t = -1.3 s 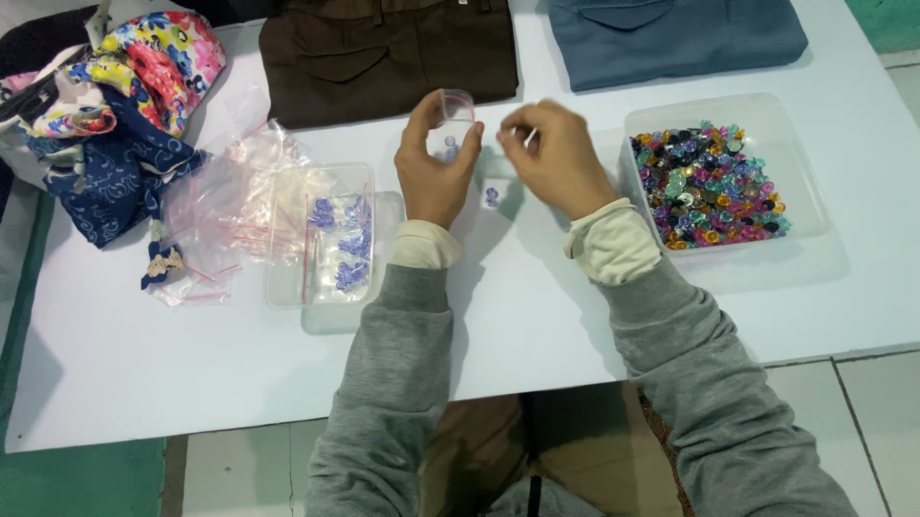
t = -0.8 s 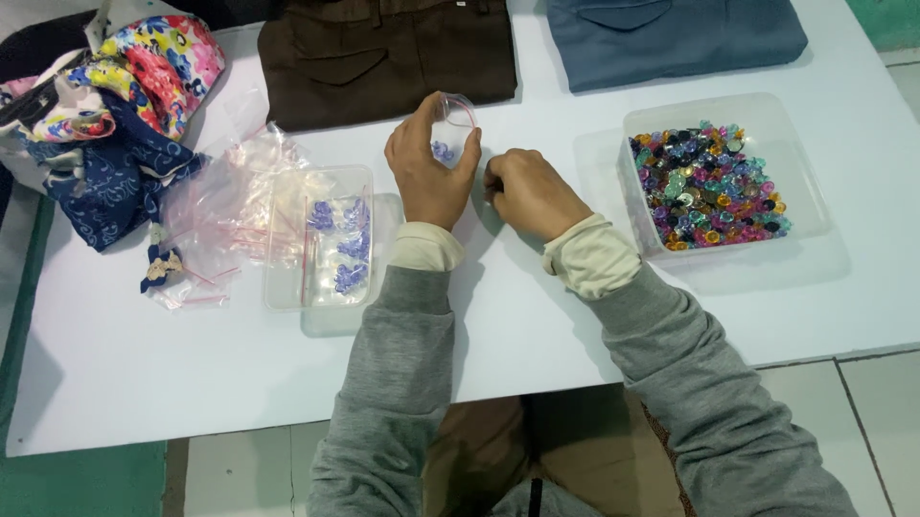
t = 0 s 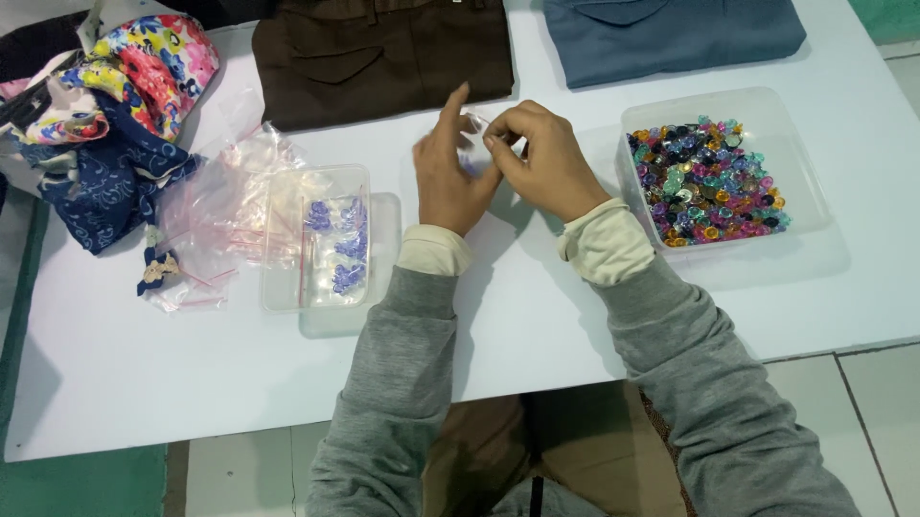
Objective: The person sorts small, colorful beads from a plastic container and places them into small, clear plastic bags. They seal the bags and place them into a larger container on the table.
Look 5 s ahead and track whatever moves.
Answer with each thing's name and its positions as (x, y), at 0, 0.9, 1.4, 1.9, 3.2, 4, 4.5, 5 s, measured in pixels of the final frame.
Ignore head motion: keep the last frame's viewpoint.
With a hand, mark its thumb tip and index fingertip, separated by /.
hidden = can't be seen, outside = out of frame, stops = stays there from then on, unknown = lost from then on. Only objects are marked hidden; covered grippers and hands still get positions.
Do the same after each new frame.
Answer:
small clear zip bag of purple beads: (473, 146) (482, 176) (482, 169) (477, 168) (480, 167) (470, 199) (318, 230) (325, 221)
left hand: (497, 155)/(466, 90) (470, 165)/(461, 170) (467, 161)/(461, 169) (461, 154)/(456, 163) (458, 155)/(457, 151) (487, 218)/(474, 180) (313, 231)/(285, 205) (305, 239)/(295, 223)
right hand: (490, 141)/(485, 144) (492, 179)/(489, 174) (497, 158)/(484, 151) (492, 183)/(485, 148) (482, 162)/(480, 154) (499, 161)/(509, 160) (362, 221)/(370, 219) (353, 243)/(357, 238)

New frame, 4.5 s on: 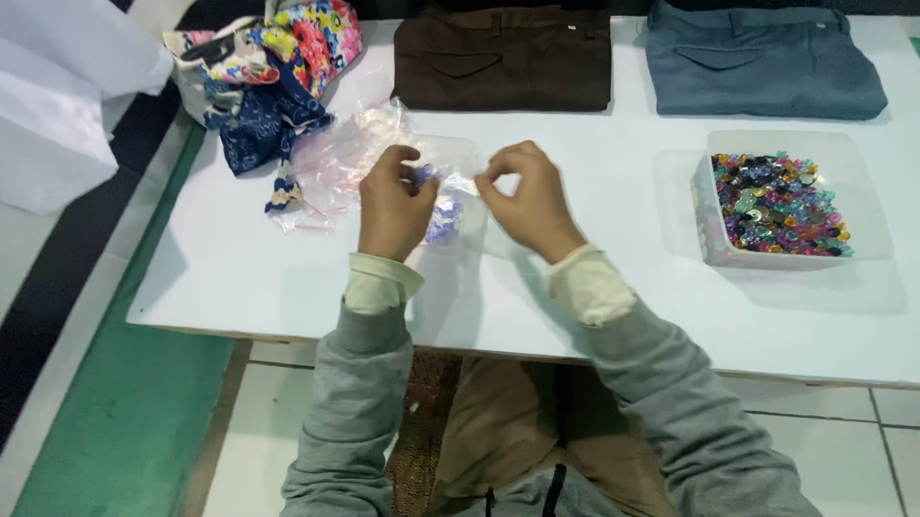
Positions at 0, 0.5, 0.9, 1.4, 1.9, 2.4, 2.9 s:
small clear zip bag of purple beads: (443, 180) (435, 183) (428, 190) (434, 190) (449, 199) stops
left hand: (434, 182)/(416, 157) (410, 198)/(406, 182) (412, 214)/(416, 212) (418, 215)/(417, 212) (617, 260)/(596, 215) (755, 229)/(768, 228) (758, 195)/(790, 178)
right hand: (481, 179)/(488, 178) (454, 206)/(459, 203) (447, 206)/(436, 200) (454, 195)/(444, 192) (630, 213)/(631, 202) (803, 250)/(794, 255) (820, 242)/(796, 203)

